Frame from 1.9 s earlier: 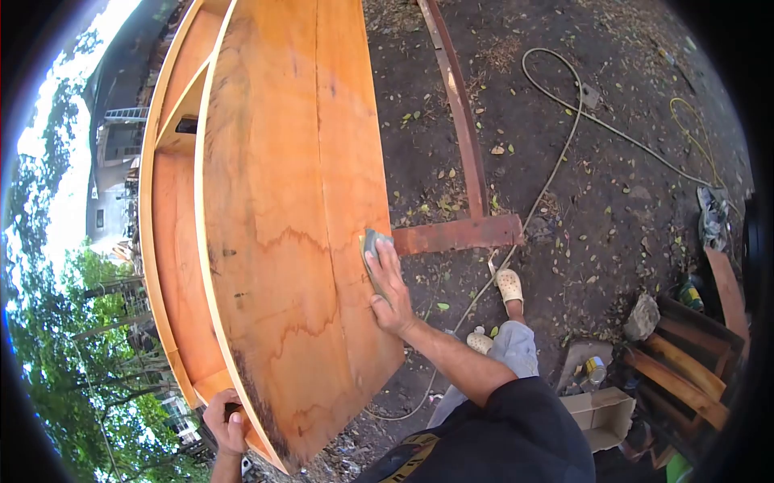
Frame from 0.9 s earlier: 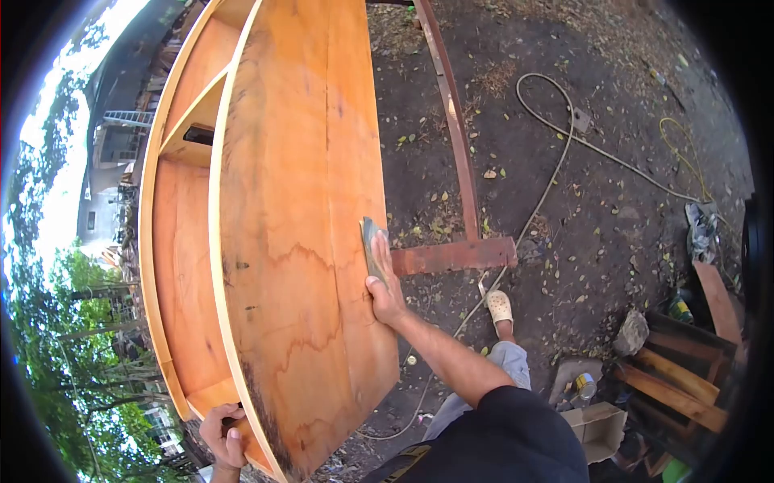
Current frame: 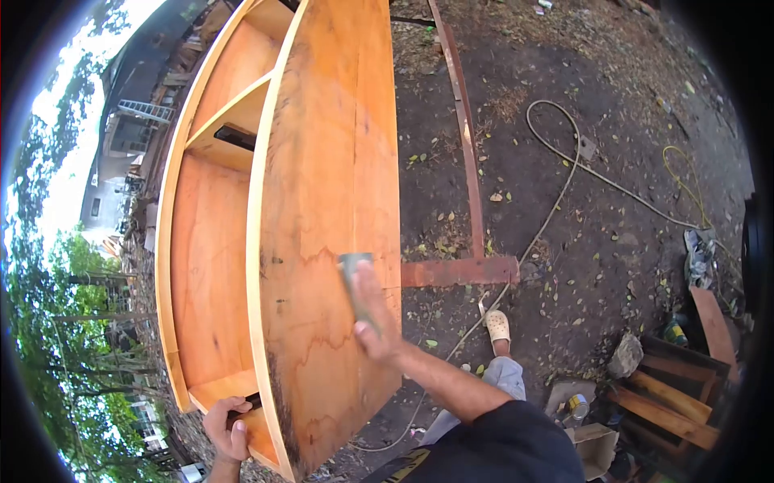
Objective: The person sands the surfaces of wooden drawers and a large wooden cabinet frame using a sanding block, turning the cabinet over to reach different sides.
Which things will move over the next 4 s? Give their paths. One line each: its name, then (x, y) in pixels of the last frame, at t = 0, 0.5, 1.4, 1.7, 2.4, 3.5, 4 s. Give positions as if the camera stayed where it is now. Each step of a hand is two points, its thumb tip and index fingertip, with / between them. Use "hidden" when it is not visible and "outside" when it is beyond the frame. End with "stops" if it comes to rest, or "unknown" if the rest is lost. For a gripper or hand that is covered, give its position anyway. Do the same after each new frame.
gray-green sanding block: (358, 284) (339, 323) (282, 87) outside outside (345, 92) (354, 112)
left hand: (240, 422)/(237, 403) (244, 422)/(241, 403) (288, 298)/(263, 268) (285, 295)/(265, 271) (285, 296)/(267, 274) (287, 289)/(265, 274) (287, 289)/(262, 275)
right hand: (358, 303)/(359, 255) (340, 348)/(339, 296) (285, 109)/(283, 58) outside (318, 2)/outside (342, 101)/(347, 76) (350, 127)/(353, 100)

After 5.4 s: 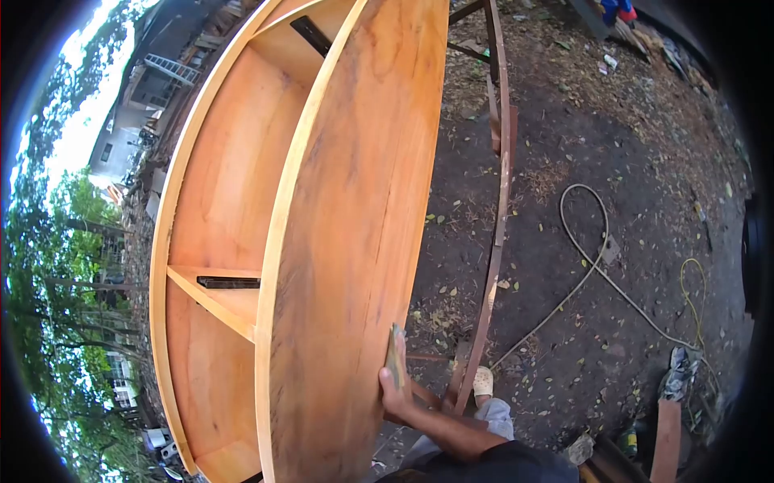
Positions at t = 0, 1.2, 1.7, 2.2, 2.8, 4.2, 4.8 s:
gray-green sanding block: (395, 354) (416, 283) (393, 260) (346, 273) (333, 403) outside (355, 57)
left hand: outside/(272, 468) outside/(274, 473) outside/(280, 474) outside/(279, 476) outside/(282, 479) (308, 294)/(275, 287) (309, 289)/(277, 280)
right hand: (390, 349)/(402, 315) (401, 279)/(403, 256) (367, 290)/(379, 256) (319, 327)/(343, 265) (332, 422)/(342, 390) (374, 17)/outside (348, 82)/(353, 30)

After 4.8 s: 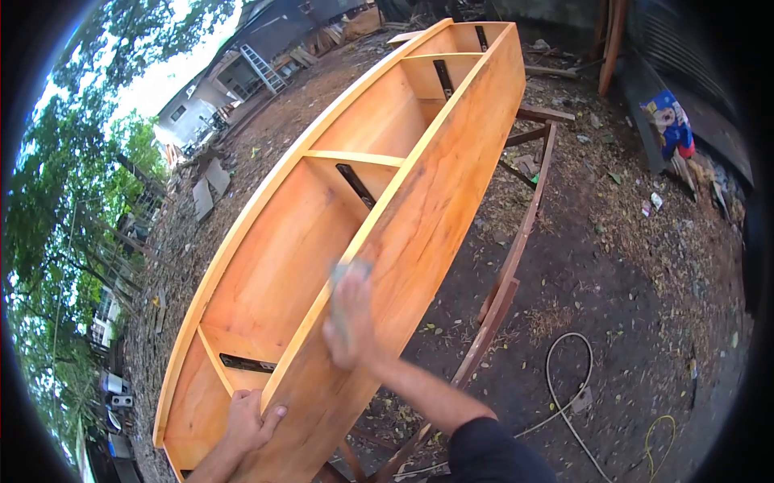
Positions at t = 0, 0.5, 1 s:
gray-green sanding block: (347, 293) (363, 279) (403, 263)
right hand: (337, 310)/(352, 267) (361, 286)/(379, 243) (398, 270)/(411, 241)

